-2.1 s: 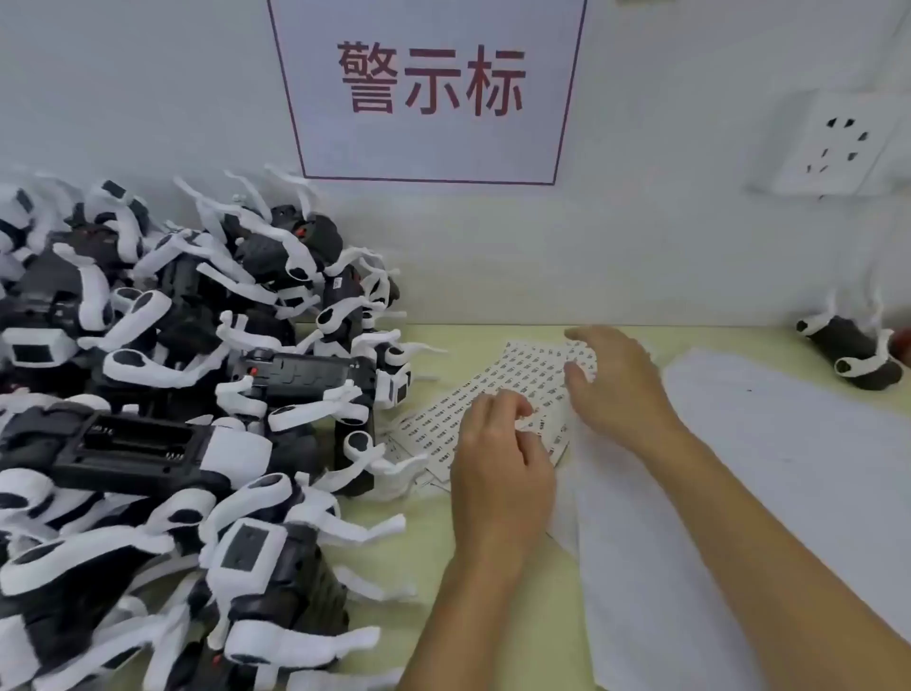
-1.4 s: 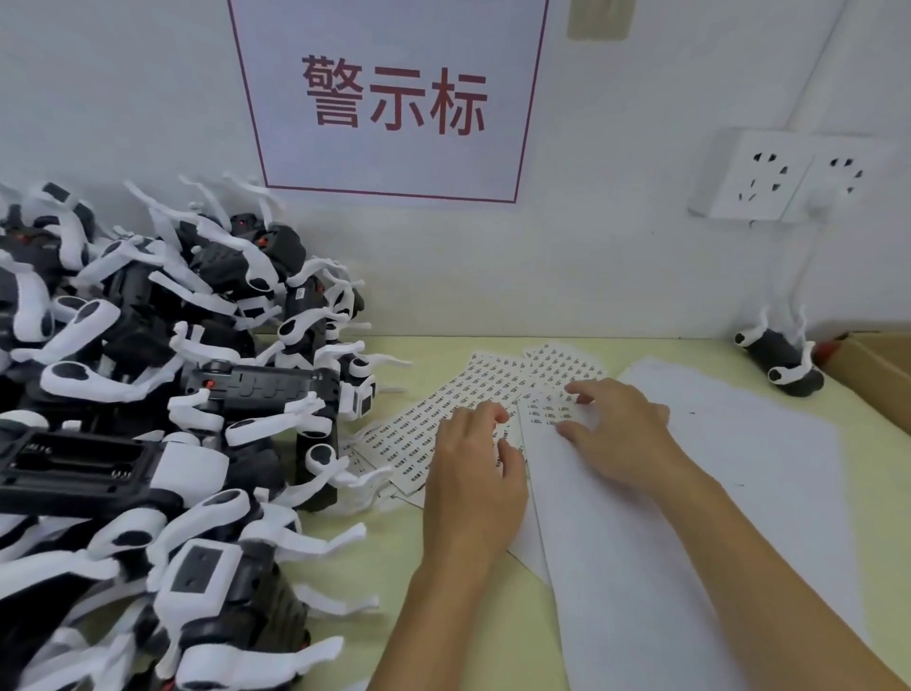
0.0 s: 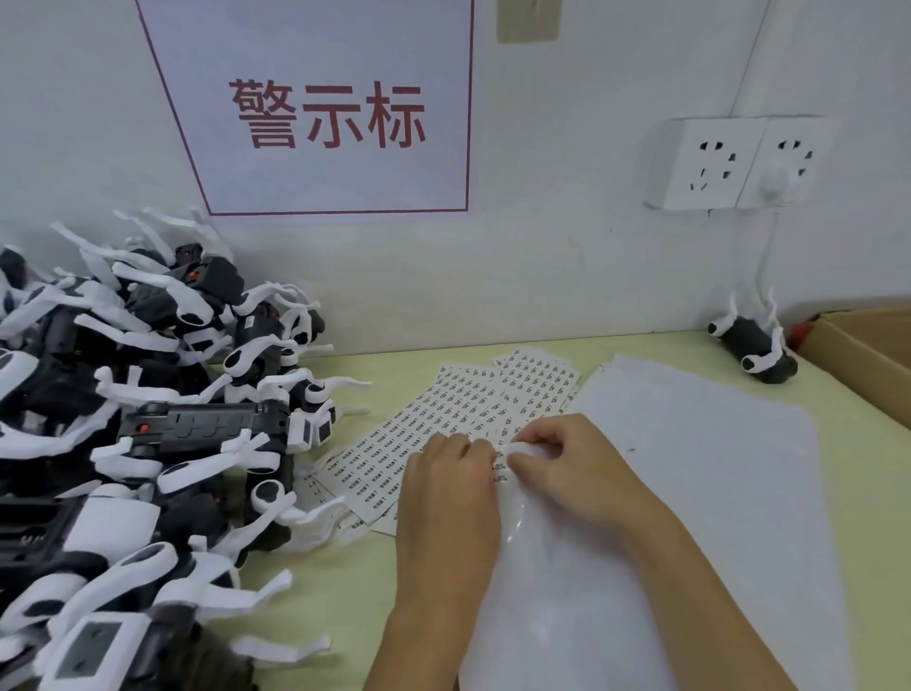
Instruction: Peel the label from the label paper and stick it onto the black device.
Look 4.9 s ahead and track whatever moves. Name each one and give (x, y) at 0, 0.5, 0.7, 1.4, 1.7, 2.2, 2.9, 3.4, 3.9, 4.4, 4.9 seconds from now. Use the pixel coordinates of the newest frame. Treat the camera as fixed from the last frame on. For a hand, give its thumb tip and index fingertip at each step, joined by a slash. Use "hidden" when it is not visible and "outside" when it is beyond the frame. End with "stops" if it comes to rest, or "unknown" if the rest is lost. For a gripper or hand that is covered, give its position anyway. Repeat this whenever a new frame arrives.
white label backing sheet: (605, 598) (598, 583) (604, 572) (584, 553) (581, 559) (579, 550) (580, 561) (580, 562) (578, 565) stops
small white printed label: (511, 432) (513, 426) (517, 410) (519, 389) (511, 402) (508, 391) (502, 406) (502, 408) (506, 410) (503, 410) (485, 407)
left hand: (475, 489)/(490, 482) (514, 444)/(479, 408) (527, 455)/(489, 411) (490, 430)/(487, 405) (487, 412)/(494, 392) (484, 402)/(496, 397) (493, 418)/(514, 413) (500, 417)/(515, 418) (509, 416)/(515, 412) (501, 417)/(510, 424) (475, 412)/(484, 421)
right hand: (514, 459)/(506, 459) (527, 433)/(523, 438) (528, 417)/(525, 412) (549, 394)/(544, 406) (532, 403)/(529, 409) (524, 394)/(523, 406) (505, 408)/(505, 414) (510, 411)/(510, 423) (509, 410)/(507, 421) (511, 412)/(511, 426) (521, 408)/(519, 421)

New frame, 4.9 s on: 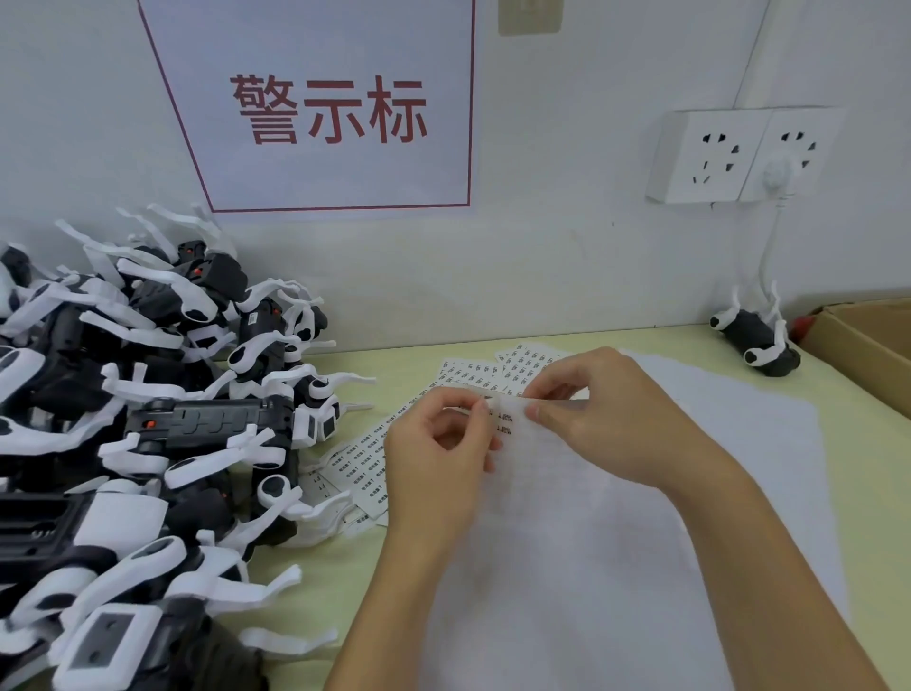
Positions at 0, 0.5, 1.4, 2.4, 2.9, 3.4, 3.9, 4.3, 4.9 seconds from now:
white label backing sheet: (584, 563) (632, 454) (641, 432) stops
small white printed label: (488, 402) (447, 397) (516, 425) (403, 323) (283, 291) (452, 237) (581, 392) (563, 398) (562, 406)
black robot dog with white legs: (211, 426) (211, 426) (211, 426) (211, 426) (213, 419) (337, 329) (471, 409) (438, 409) (466, 397)
left hand: (478, 406)/(487, 415) (443, 401)/(452, 408) (494, 418)/(477, 434) unknown
right hand: (524, 402)/(523, 415) (769, 368)/(774, 368) (509, 410)/(516, 440) (375, 398)/(401, 321) (273, 357)/(273, 292) (425, 288)/(444, 238) (546, 434)/(568, 395) (555, 442)/(552, 405) (555, 439)/(552, 410)

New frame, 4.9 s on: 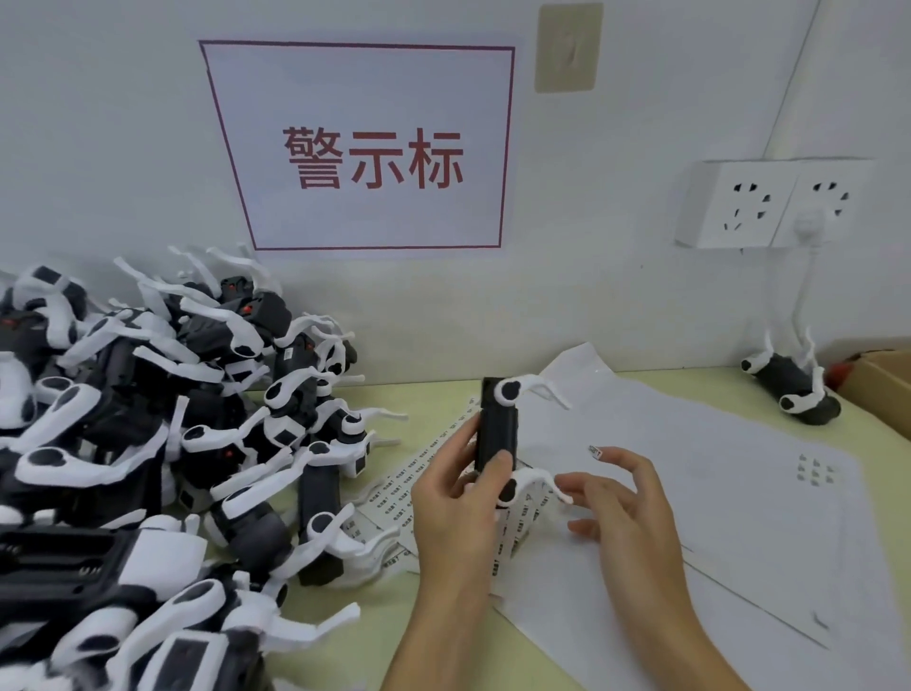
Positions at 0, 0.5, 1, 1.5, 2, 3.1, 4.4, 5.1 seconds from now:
small white printed label: (595, 452) (614, 449) (565, 331) (534, 345) (535, 404) (534, 425) (524, 420) (516, 417)
black robot dog with white legs: (497, 439) (503, 415) (518, 419) (515, 441) (520, 448) (521, 453) (513, 450) (506, 448)
left hand: (506, 451)/(494, 408) (488, 418)/(498, 406) (509, 423)/(507, 427) (534, 425)/(506, 375) (518, 437)/(523, 378) (538, 433)/(526, 375) (533, 434)/(515, 374) (525, 432)/(508, 371)
right hand: (588, 486)/(586, 456) (602, 481)/(604, 452) (531, 359)/(558, 331) (533, 353)/(531, 349) (535, 394)/(542, 411) (530, 417)/(533, 429) (522, 409)/(515, 422) (511, 406)/(516, 408)

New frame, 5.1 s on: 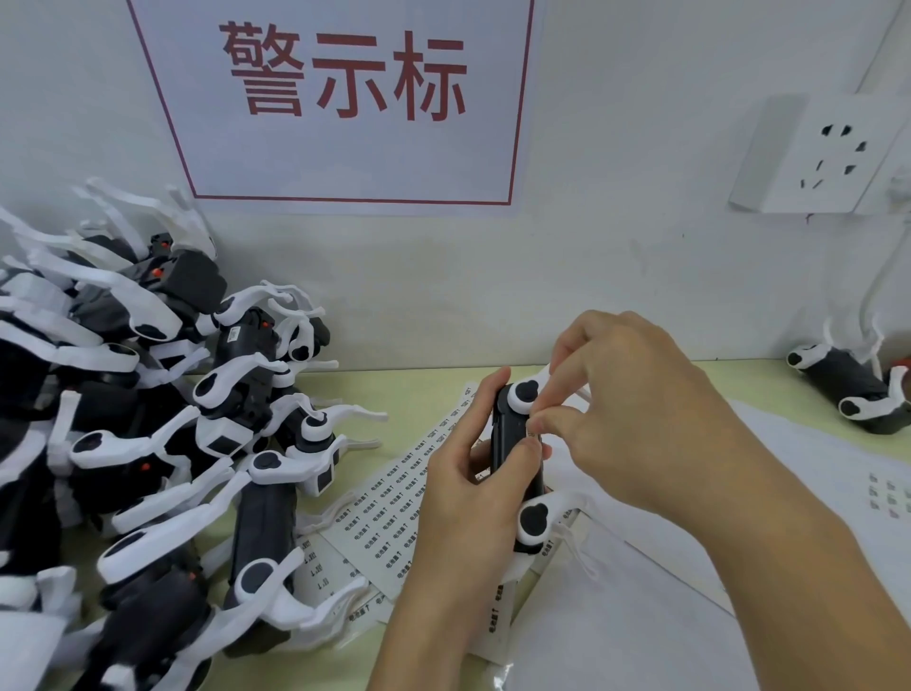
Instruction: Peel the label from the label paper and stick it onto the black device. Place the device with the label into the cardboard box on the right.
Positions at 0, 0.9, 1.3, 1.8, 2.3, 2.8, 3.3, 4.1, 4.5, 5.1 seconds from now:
small white printed label: (531, 427) (534, 428) (541, 430) (533, 421) (523, 418) (524, 419) (582, 405) (771, 414) hidden hidden
black robot dog with white legs: (515, 464) (517, 463) (522, 464) (521, 461) (514, 459) (516, 456) (565, 420) (722, 413) outside hidden
left hand: (544, 449)/(522, 365) (546, 442)/(521, 364) (550, 449)/(532, 365) (524, 446)/(526, 362) (507, 431)/(514, 355) (531, 424)/(510, 353) (559, 431)/(513, 365) (545, 415)/(545, 412) (515, 439)/(555, 442) (543, 484)/(600, 489)
right hand: (524, 411)/(532, 415) (533, 412)/(546, 420) (533, 419)/(568, 406) (516, 412)/(538, 420) (517, 402)/(531, 427) (562, 339)/(553, 350) (562, 360)/(552, 341) (793, 400)/(745, 421) outside (816, 456)/(796, 492)

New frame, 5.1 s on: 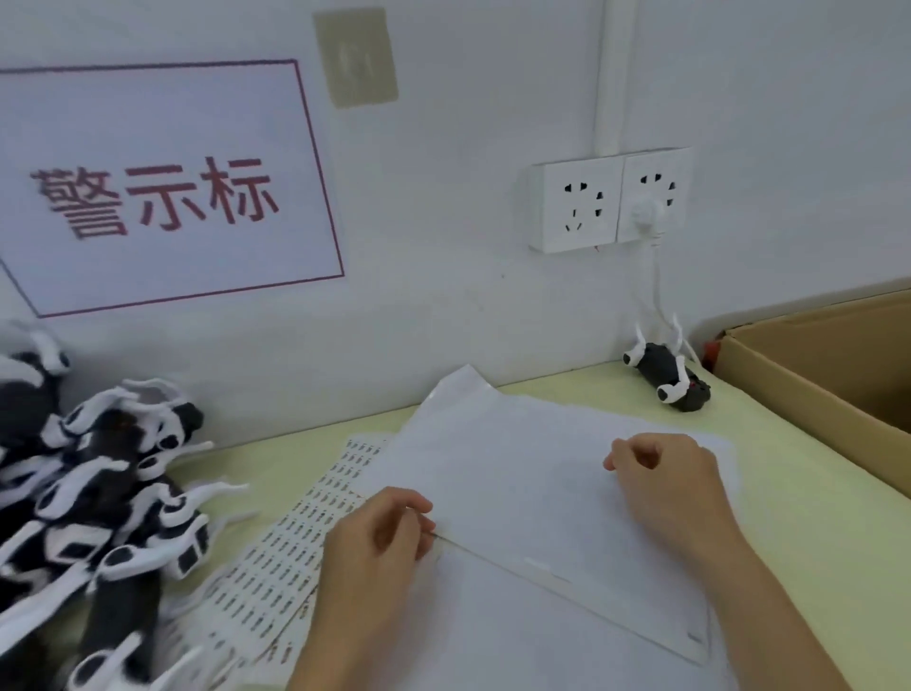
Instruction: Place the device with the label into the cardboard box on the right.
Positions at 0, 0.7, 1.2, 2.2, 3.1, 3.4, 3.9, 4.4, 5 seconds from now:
black robot dog with white legs: outside outside outside outside (414, 470) (418, 452) (464, 463) (477, 466) (484, 470)
left hand: (400, 517)/(436, 512) (347, 560)/(329, 471) (238, 505)/(226, 497) (117, 449)/(69, 405) (424, 476)/(389, 466) (444, 474)/(420, 449) (475, 533)/(469, 482) (473, 500)/(443, 458) (473, 502)/(452, 468)
right hand: (621, 443)/(609, 477) (597, 459)/(598, 492) (598, 458)/(597, 489) (589, 457)/(588, 488) (583, 452)/(580, 486) (578, 457)/(566, 470) (588, 446)/(557, 434) (515, 474)/(504, 453) (523, 485)/(509, 452)

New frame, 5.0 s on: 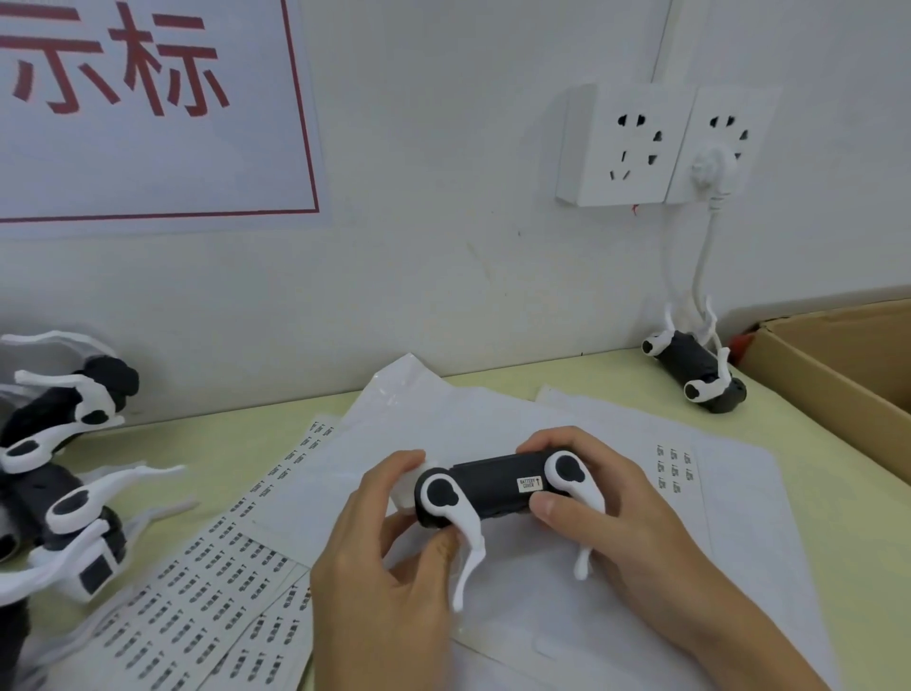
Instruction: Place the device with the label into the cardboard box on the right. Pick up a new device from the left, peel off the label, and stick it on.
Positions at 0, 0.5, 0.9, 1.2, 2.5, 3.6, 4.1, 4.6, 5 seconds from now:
black robot dog with white legs: (495, 486) (490, 477) (517, 469) (526, 477) (503, 484) hidden hidden hidden hidden
left hand: (470, 518)/(447, 474) (472, 508)/(433, 461) (439, 523)/(443, 453) (425, 499)/(441, 472) (400, 531)/(430, 443) (444, 491)/(476, 503) unknown
right hand: (541, 504)/(520, 455) (593, 451)/(533, 405) (570, 463)/(535, 426) (608, 441)/(531, 417) (563, 504)/(515, 459) (622, 471)/(583, 457) unknown

